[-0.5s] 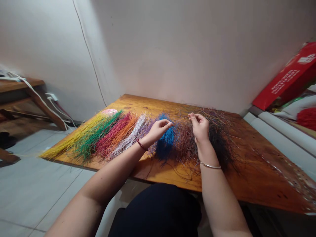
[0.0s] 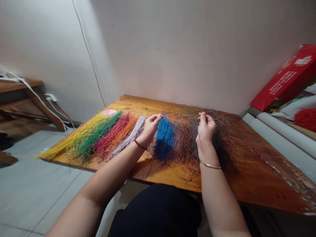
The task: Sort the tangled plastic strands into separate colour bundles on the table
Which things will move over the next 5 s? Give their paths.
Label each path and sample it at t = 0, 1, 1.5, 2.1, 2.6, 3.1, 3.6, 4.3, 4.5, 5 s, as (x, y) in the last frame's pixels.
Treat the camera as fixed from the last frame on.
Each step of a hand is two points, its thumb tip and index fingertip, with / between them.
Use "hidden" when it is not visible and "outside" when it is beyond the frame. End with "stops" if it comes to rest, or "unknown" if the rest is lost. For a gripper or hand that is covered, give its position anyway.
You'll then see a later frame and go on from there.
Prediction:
thin orange plastic strand: (181, 117) (184, 117) (185, 117) (182, 117) (179, 117) (176, 117) (177, 117) (176, 117) (175, 119) (167, 117)
left hand: (162, 116)/(163, 120) (155, 112)/(157, 117) (154, 112)/(157, 115) (154, 111)/(157, 115) (154, 111)/(157, 116) (153, 111)/(157, 114) (163, 118)/(165, 116) (169, 121)/(169, 120) (170, 121)/(170, 120) (158, 114)/(159, 113)
right hand: (205, 113)/(200, 115) (222, 116)/(212, 116) (220, 117)/(212, 119) (215, 114)/(209, 115) (203, 112)/(199, 115) (198, 112)/(194, 114) (196, 112)/(194, 114) (187, 115)/(184, 118) (183, 116)/(181, 119) (178, 118)/(175, 121)

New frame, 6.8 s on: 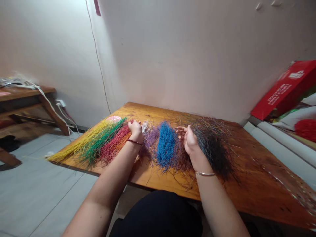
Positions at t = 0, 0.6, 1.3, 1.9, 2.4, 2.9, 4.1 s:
thin reddish-orange plastic strand: hidden (176, 128) (176, 129) (172, 122) (167, 123) (164, 124) (133, 122)
right hand: (190, 123)/(179, 129) (186, 123)/(182, 134) (187, 123)/(183, 131) (188, 124)/(186, 123) (181, 127)/(179, 128) (178, 129)/(175, 129) (174, 129)/(171, 129)

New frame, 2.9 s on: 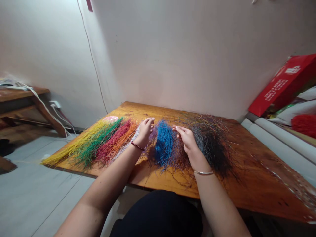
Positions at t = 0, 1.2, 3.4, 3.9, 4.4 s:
thin reddish-orange plastic strand: (162, 122) (129, 122) hidden (125, 127) (125, 127)
left hand: (156, 119)/(155, 121) (126, 118)/(129, 116) unknown

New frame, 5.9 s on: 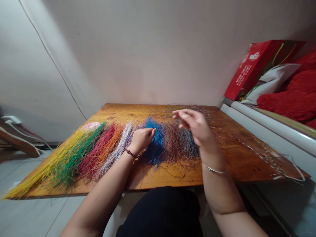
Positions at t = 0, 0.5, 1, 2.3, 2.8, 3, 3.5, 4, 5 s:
thin black plastic strand: (173, 117) (220, 121) (208, 130) (215, 128) hidden hidden hidden hidden hidden
left hand: (155, 130)/(150, 137) (157, 132)/(152, 138) (158, 132)/(152, 138) (160, 134)/(154, 139) (160, 134)/(154, 139) (159, 134)/(154, 139) (157, 132)/(153, 135) (160, 133)/(159, 131) (163, 135)/(162, 134)
right hand: (180, 114)/(174, 114) (222, 119)/(221, 120) (211, 129)/(211, 127) (219, 126)/(219, 126) (221, 124)/(220, 124) (226, 122)/(227, 120) (201, 109)/(200, 108) (167, 132)/(165, 130) (166, 135)/(163, 133)

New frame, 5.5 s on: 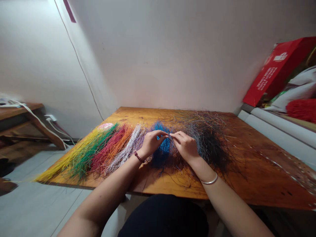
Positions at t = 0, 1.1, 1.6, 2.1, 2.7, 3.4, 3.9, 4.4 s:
thin grey plastic strand: (169, 135) (171, 132) (170, 134) (168, 137) (169, 136) (192, 124) (215, 127) (207, 132)
left hand: (168, 137)/(167, 136) (160, 127)/(161, 130) (165, 131)/(165, 134) (168, 135)/(169, 137) (169, 135)/(170, 136) (151, 124)/(151, 126) (154, 125)/(153, 127) (155, 126)/(154, 128)
right hand: (173, 138)/(170, 135) (176, 135)/(173, 133) (173, 137)/(170, 136) (170, 141)/(168, 140) (172, 139)/(170, 138) (199, 124)/(194, 124) (221, 124)/(218, 130) (208, 129)/(211, 132)

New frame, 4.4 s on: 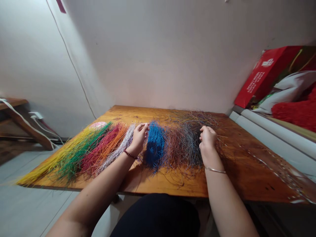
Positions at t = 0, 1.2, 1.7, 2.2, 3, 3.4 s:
thin grey plastic strand: (200, 131) (186, 133) (187, 132) hidden hidden hidden
thin orange plastic strand: (149, 124) (149, 124) (149, 125) (150, 124) (158, 132) (157, 132)
left hand: (149, 125)/(149, 127) (150, 125)/(149, 127) (150, 125)/(150, 127) (151, 125)/(151, 127) (157, 128)/(157, 129) (156, 126)/(156, 128)
right hand: (202, 129)/(204, 132) (187, 132)/(188, 137) (189, 130)/(189, 131) (185, 126)/(183, 130) (166, 138)/(162, 144) (165, 141)/(161, 143)

